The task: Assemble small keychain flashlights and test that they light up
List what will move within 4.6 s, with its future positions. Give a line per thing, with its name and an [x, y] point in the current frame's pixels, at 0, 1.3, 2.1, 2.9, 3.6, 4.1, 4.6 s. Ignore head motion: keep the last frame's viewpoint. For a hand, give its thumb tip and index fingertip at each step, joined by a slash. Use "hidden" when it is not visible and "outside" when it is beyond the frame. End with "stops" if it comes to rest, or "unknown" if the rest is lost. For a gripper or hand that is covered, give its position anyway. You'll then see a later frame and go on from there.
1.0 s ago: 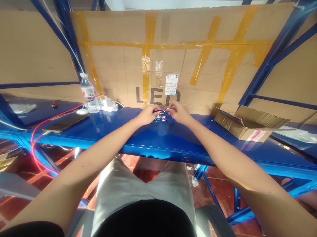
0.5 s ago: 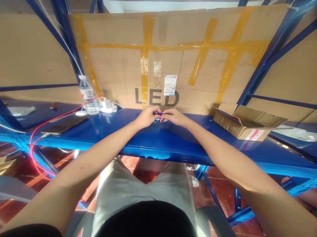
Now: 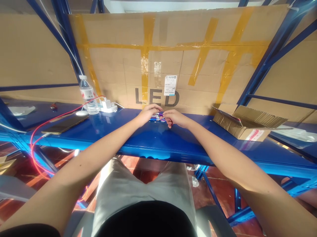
small purple keychain flashlight: [160, 115] [156, 118] stops
left hand: [159, 110]/[162, 110] [148, 102]/[161, 111] stops
right hand: [160, 117]/[163, 119] [159, 118]/[152, 119] stops

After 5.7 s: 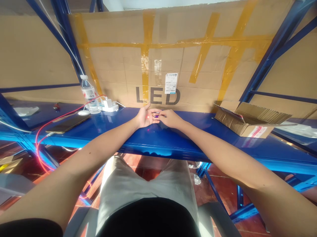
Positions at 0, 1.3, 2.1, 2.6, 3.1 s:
left hand: [150, 101]/[162, 110] [158, 117]/[156, 117] [154, 120]/[152, 120] [153, 118]/[152, 116] [141, 117]/[141, 117]
right hand: [160, 117]/[158, 122] [163, 117]/[162, 116] [167, 122]/[164, 121] [168, 120]/[166, 121] [174, 119]/[174, 120]

